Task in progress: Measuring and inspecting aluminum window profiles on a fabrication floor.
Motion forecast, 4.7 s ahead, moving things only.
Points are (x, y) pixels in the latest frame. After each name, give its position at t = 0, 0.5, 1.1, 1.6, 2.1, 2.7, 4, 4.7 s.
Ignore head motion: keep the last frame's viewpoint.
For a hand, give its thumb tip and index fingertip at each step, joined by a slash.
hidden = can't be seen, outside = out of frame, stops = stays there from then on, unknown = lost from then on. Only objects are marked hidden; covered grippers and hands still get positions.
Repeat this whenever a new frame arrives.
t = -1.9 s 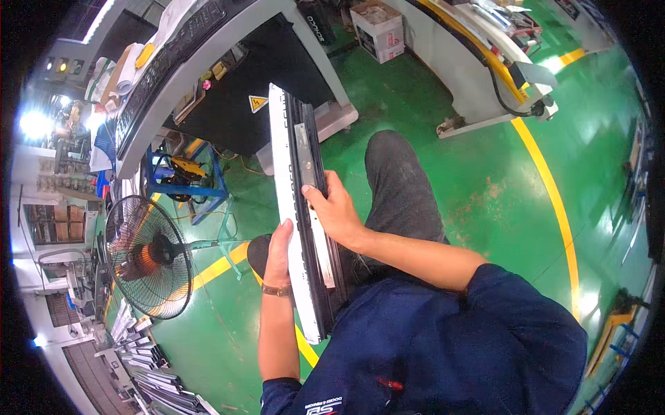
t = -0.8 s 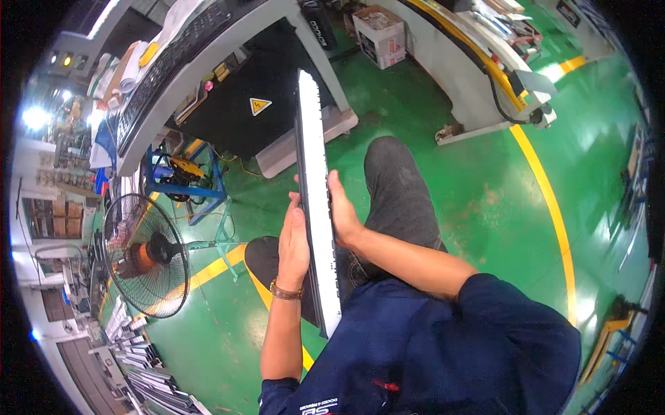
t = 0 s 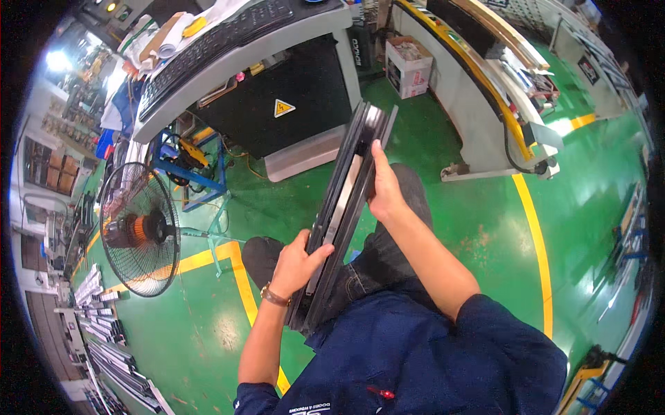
dark aluminum window profile: (340, 213) (348, 223) (351, 230) (360, 251) (368, 255) (371, 258) (350, 256) (352, 261)
left hand: (332, 246)/(312, 235) (331, 231)/(328, 241) (340, 238)/(331, 238) (358, 276)/(337, 255) (363, 283)/(342, 259) (364, 283)/(344, 261) (341, 279)/(333, 255) (308, 307)/(299, 288)
right hand: (375, 142)/(351, 152) (382, 162)/(355, 174) (381, 166)/(363, 177) (414, 170)/(379, 180) (425, 173)/(393, 181) (436, 170)/(404, 178) (403, 218)/(399, 182) (401, 234)/(383, 218)

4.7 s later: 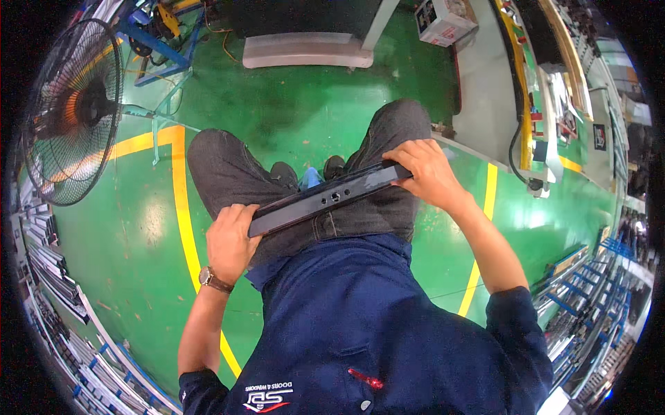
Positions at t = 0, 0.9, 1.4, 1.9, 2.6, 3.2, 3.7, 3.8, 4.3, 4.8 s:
left hand: (260, 235)/(256, 208) (260, 234)/(260, 204) (275, 231)/(271, 200) (277, 229)/(271, 199) (279, 229)/(272, 200) (275, 231)/(271, 200) (276, 230)/(270, 199) (277, 229)/(271, 199) (311, 217)/(308, 186) (310, 215)/(309, 186)
right hand: (399, 183)/(389, 157) (403, 187)/(391, 160) (404, 186)/(390, 157) (402, 186)/(389, 158) (403, 187)/(389, 160) (403, 188)/(390, 159) (381, 195)/(376, 163) stops

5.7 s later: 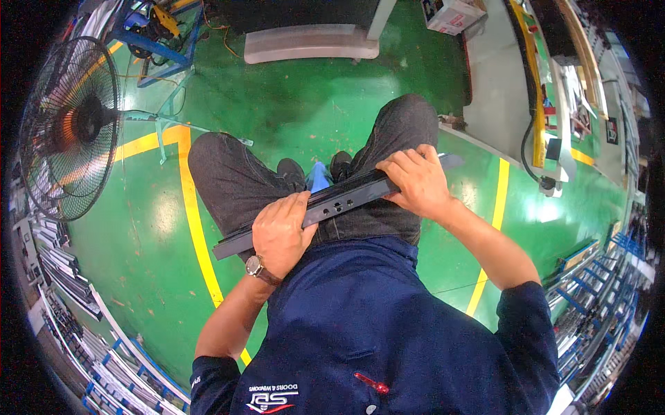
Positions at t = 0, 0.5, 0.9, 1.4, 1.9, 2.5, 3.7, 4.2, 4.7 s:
dark aluminum window profile: (336, 202) (337, 202) (336, 201) (336, 198) (333, 185) (332, 186) (332, 187) (331, 184) (333, 190)
left hand: (312, 220)/(308, 193) (312, 221)/(308, 194) (312, 220)/(307, 193) (314, 217)/(307, 192) (316, 206)/(303, 184) (316, 206)/(301, 182) (315, 206)/(300, 184) (315, 204)/(299, 180) (318, 210)/(303, 184)
right hand: (388, 199)/(381, 167) (388, 198)/(381, 168) (387, 197)/(382, 168) (382, 195)/(381, 165) (376, 184)/(380, 157) (376, 184)/(380, 156) (375, 184)/(379, 156) (374, 181)/(376, 151) (376, 186)/(380, 158)

